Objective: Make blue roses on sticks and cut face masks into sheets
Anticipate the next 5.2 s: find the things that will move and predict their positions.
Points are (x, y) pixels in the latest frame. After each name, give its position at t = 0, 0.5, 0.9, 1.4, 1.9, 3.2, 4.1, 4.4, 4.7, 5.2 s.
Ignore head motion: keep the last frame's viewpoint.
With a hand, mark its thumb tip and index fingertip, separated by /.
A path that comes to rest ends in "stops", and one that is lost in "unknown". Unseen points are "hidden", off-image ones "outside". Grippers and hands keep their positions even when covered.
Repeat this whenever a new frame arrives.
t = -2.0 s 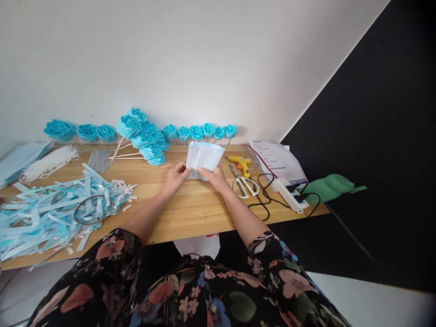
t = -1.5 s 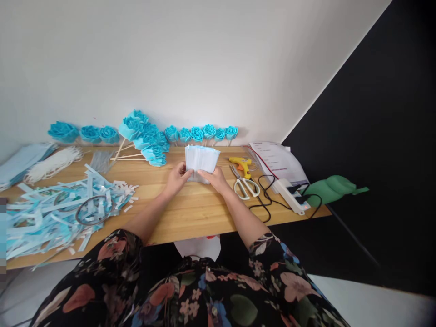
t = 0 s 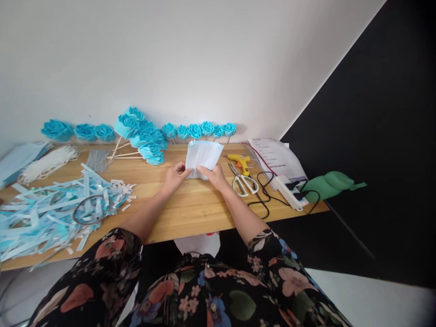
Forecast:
stack of light blue mask sheets: (202, 158) (197, 160) (200, 159) (197, 159) (198, 159) (199, 158) (193, 159) (196, 159) stops
left hand: (193, 169)/(189, 170) (191, 169)/(188, 168) (191, 168)/(189, 167) (190, 166)/(189, 164) (192, 167)/(186, 150) (192, 167)/(189, 169) stops

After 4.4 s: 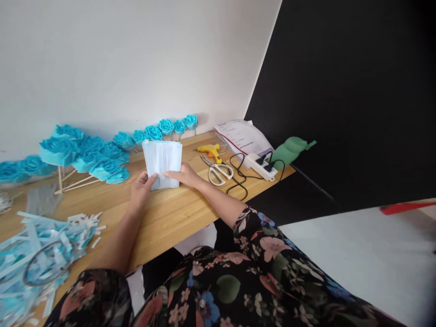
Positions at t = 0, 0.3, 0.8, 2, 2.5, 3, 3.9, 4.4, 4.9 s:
stack of light blue mask sheets: (163, 163) (162, 164) (166, 163) (164, 166) (156, 169) (156, 169) (156, 173) (156, 173) (137, 169)
left hand: (157, 174)/(156, 173) (157, 173)/(157, 174) (158, 174)/(156, 176) (157, 173)/(159, 172) (149, 170)/(152, 167) (147, 170)/(150, 167) (148, 170)/(152, 167) (147, 169)/(150, 166) (129, 166)/(131, 162)
right hand: (164, 174)/(164, 174) (164, 175)/(164, 173) (166, 171)/(167, 173) (166, 171)/(173, 177) (168, 167)/(175, 173) (169, 163)/(175, 172) (170, 160)/(169, 172) (166, 167)/(177, 172) (174, 172)/(172, 161)

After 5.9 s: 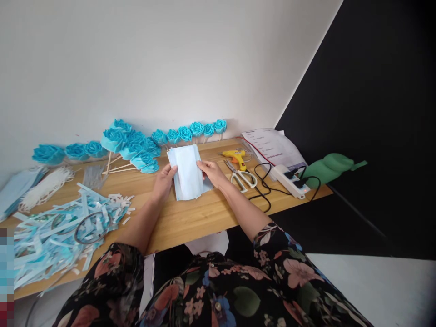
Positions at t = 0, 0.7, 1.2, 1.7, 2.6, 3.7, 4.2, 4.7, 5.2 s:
stack of light blue mask sheets: (186, 171) (170, 169) (182, 173) (155, 162) (178, 174) (166, 163) (194, 154) (200, 178) (199, 180)
left hand: (178, 166)/(180, 163) (165, 161)/(167, 159) (179, 167)/(182, 167) (147, 153)/(155, 155) (172, 164)/(176, 162) (156, 158)/(162, 155) (167, 160)/(176, 157) (162, 163)/(164, 162) (178, 168)/(176, 164)
right hand: (196, 163)/(201, 172) (198, 163)/(198, 165) (197, 170)/(195, 169) (213, 154)/(204, 154) (199, 162)/(193, 170) (197, 159)/(195, 155) (194, 144)/(197, 142) (200, 175)/(203, 163) (198, 175)/(203, 174)

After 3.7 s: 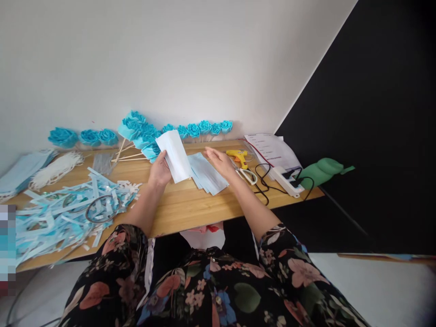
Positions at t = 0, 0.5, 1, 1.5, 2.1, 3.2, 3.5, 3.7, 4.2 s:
stack of light blue mask sheets: (175, 155) (206, 146) (204, 173) (204, 174) (201, 154) (198, 158) (197, 150) (199, 157) (201, 156)
left hand: (166, 150)/(172, 148) (178, 152)/(185, 150) (171, 155)/(172, 155) (186, 161)/(184, 158) (194, 160)/(190, 156) (200, 165)/(195, 162) (198, 157)/(196, 157) (197, 163)/(194, 161) (192, 162)/(190, 165)
right hand: (205, 153)/(202, 151) (208, 137)/(209, 137) (205, 170)/(208, 159) (203, 170)/(207, 170) (208, 160)/(207, 150) (203, 162)/(201, 154) (202, 154)/(199, 149) (200, 160)/(198, 156) (198, 158)/(198, 155)

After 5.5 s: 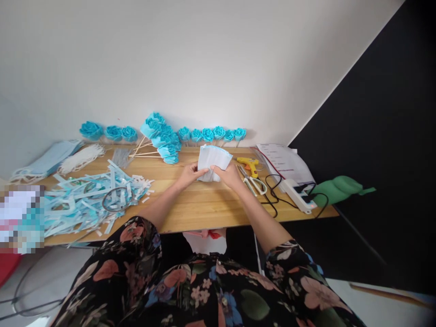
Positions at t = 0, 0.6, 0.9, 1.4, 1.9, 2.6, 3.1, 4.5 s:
stack of light blue mask sheets: (213, 162) (211, 163) (211, 165) (211, 165) (211, 165) (212, 166) (213, 166) (211, 182)
left hand: (209, 171)/(208, 169) (209, 171)/(206, 171) (209, 173)/(204, 174) (208, 171)/(207, 166) (207, 170)/(204, 169) (199, 162)/(201, 166) (200, 163)/(203, 166) (208, 175)/(206, 175)
right hand: (211, 167)/(211, 166) (211, 167)/(210, 169) (211, 169)/(212, 173) (211, 172)/(210, 173) (209, 176)/(208, 175) (210, 174)/(209, 175) (211, 174)/(210, 177) (207, 159)/(211, 169)

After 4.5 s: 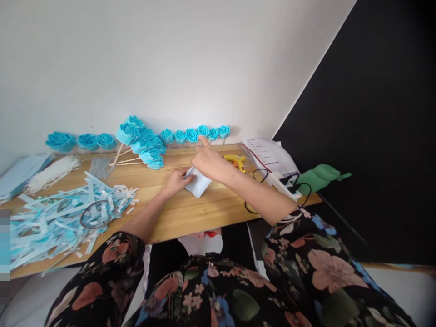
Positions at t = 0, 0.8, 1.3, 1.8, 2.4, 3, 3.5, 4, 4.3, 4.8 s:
stack of light blue mask sheets: (198, 183) (187, 167) (190, 172) (190, 173) (186, 175) (186, 178) (188, 174) (190, 175) (190, 174) (184, 168)
left hand: (195, 176)/(193, 177) (191, 168)/(187, 164) (193, 172)/(189, 168) unknown
right hand: (191, 161)/(195, 171) (197, 167)/(198, 170) (200, 166)/(203, 170) (199, 168)/(202, 173) (196, 171)/(198, 172) (199, 170)/(199, 174) (201, 167)/(202, 168) (200, 168)/(201, 170) (202, 164)/(202, 172) (231, 176)/(230, 174)

